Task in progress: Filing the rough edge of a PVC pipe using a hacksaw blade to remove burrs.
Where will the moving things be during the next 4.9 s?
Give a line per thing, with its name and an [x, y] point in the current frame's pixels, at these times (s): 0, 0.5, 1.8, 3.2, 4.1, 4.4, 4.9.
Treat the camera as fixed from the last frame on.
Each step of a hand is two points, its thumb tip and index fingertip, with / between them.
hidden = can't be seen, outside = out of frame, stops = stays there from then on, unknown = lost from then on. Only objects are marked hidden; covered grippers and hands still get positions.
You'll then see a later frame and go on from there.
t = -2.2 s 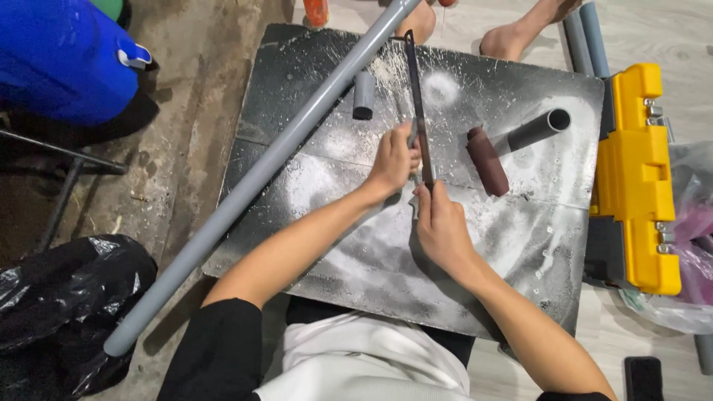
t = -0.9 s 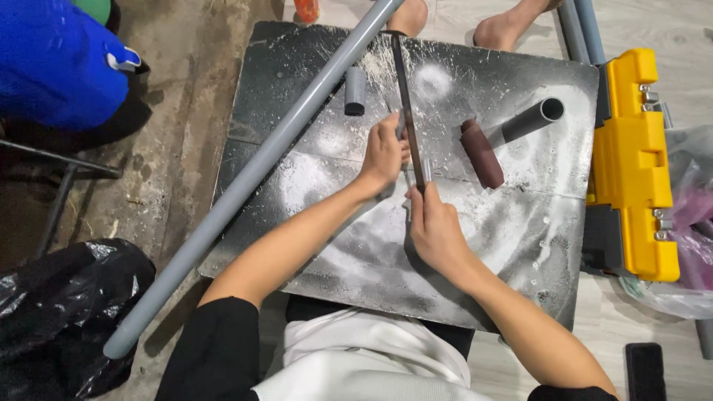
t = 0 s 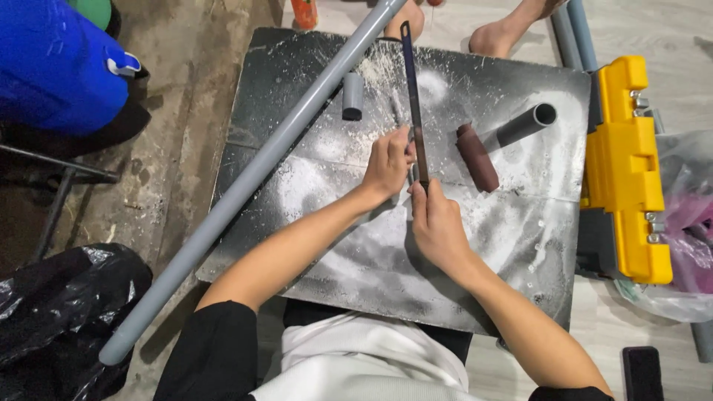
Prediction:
dark hacksaw: [417, 114] [421, 112] [425, 111] [451, 97] [467, 88] [459, 88] [443, 87]
small gray PVC pipe piece: [410, 137] [414, 138] [417, 142] [413, 146] [403, 154] [405, 156] [414, 153]
left hand: [404, 129]/[411, 157] [407, 132]/[412, 157] [407, 138]/[411, 161] [409, 136]/[414, 160] [407, 132]/[408, 162] [399, 127]/[416, 162] [432, 163]/[431, 151]
right hand: [418, 188]/[412, 199] [418, 186]/[410, 196] [418, 185]/[410, 193] [427, 176]/[419, 182] [449, 171]/[433, 177] [446, 173]/[428, 176] [442, 174]/[442, 164]

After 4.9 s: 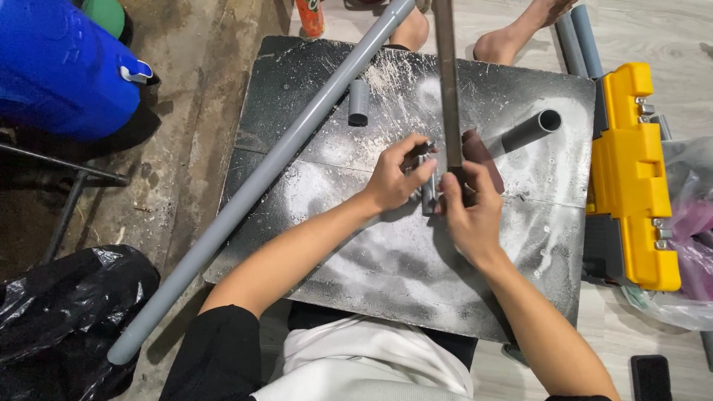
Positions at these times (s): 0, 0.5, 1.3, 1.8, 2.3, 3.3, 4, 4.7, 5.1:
dark hacksaw: [449, 89] [418, 98] [420, 97] [419, 99] [410, 109] [431, 99] [434, 99] [420, 110] [414, 116]
small gray PVC pipe piece: [419, 155] [416, 157] [416, 157] [417, 159] [415, 162] [426, 157] [430, 167] [407, 149] [406, 149]
left hand: [437, 164]/[436, 153] [438, 170]/[433, 163] [435, 170]/[432, 165] [434, 167]/[431, 167] [427, 164]/[425, 167] [421, 153]/[419, 173] [424, 156]/[416, 177] [401, 137]/[408, 161] [401, 138]/[408, 162]
right hand: [447, 176]/[447, 165] [446, 171]/[440, 168] [446, 172]/[440, 171] [446, 173]/[442, 171] [442, 178]/[439, 180] [439, 181]/[427, 184] [437, 178]/[425, 180] [435, 185]/[427, 187] [428, 189]/[419, 190]

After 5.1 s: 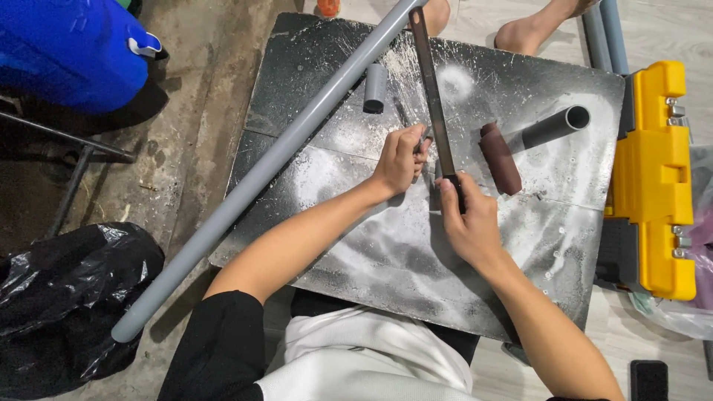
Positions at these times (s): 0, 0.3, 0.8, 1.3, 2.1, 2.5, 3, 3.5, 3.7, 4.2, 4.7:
dark hacksaw: [435, 105] [434, 105] [433, 105] [434, 108] [437, 112] [455, 94] [566, 81] [433, 101] [432, 102] stops
small gray PVC pipe piece: [422, 139] [422, 138] [425, 135] [426, 137] [430, 141] [432, 150] [435, 161] [419, 153] stops
left hand: [418, 127]/[424, 153] [418, 124]/[422, 153] [419, 126]/[423, 153] [421, 130]/[425, 154] [423, 140]/[421, 162] [452, 170]/[440, 180] [428, 150]/[425, 175] [418, 138]/[424, 164] stops
right hand: [444, 182]/[434, 182] [446, 183]/[436, 183] [446, 181]/[436, 183] [446, 187]/[440, 194] [445, 185]/[436, 199] [448, 178]/[442, 195] [529, 154]/[502, 155] [447, 185]/[433, 188] stops

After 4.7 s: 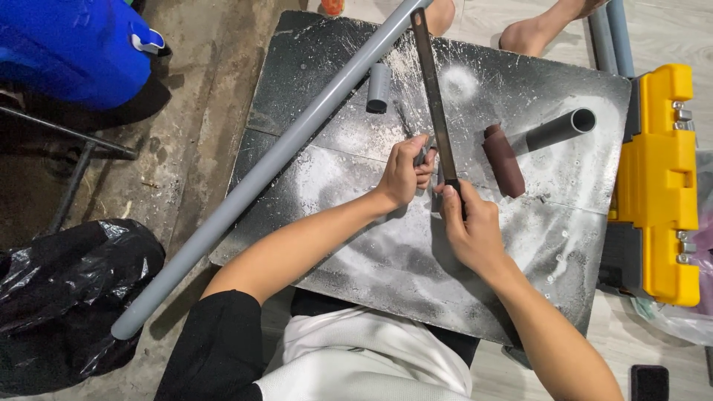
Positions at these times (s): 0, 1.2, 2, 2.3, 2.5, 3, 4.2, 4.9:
dark hacksaw: [436, 107] [434, 111] [453, 95] [462, 96] [515, 92] [437, 104] [431, 111] [455, 90]
small gray PVC pipe piece: [422, 153] [427, 151] [444, 157] [448, 159] [437, 155] [422, 148] [424, 145] [448, 160]
left hand: [421, 135]/[430, 163] [423, 141]/[432, 164] [437, 150]/[437, 177] [439, 149]/[435, 175] [432, 147]/[429, 175] [418, 134]/[428, 161] [417, 136]/[428, 161] [440, 153]/[438, 179]
right hand: [451, 188]/[435, 192] [446, 193]/[434, 201] [452, 175]/[444, 188] [454, 172]/[440, 177] [488, 164]/[472, 170] [449, 187]/[437, 196] [439, 190]/[432, 202] [454, 166]/[446, 183]

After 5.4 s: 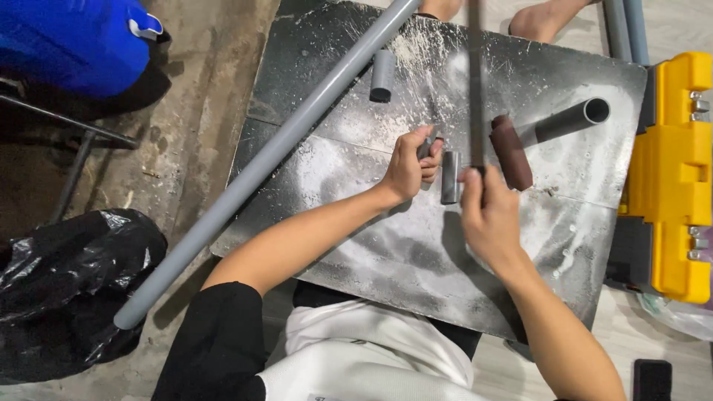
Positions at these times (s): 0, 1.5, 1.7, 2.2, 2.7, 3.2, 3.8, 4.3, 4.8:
dark hacksaw: [476, 87] [433, 101] [433, 105] [433, 104] [457, 88] [477, 86] [435, 104] [437, 103] [428, 111]
small gray PVC pipe piece: [428, 143] [423, 140] [423, 140] [430, 142] [447, 150] [433, 146] [422, 138] stops
left hand: [424, 128]/[432, 154] [417, 125]/[432, 151] [417, 126]/[433, 152] [425, 130]/[434, 159] [441, 143]/[439, 173] [432, 134]/[432, 161] [417, 123]/[430, 148] stops
right hand: [471, 173]/[460, 182] [443, 182]/[433, 195] [443, 186]/[435, 198] [444, 186]/[439, 197] [451, 176]/[444, 191] [467, 174]/[457, 181] [444, 185]/[434, 197] [445, 185]/[435, 197] [441, 191]/[434, 202]

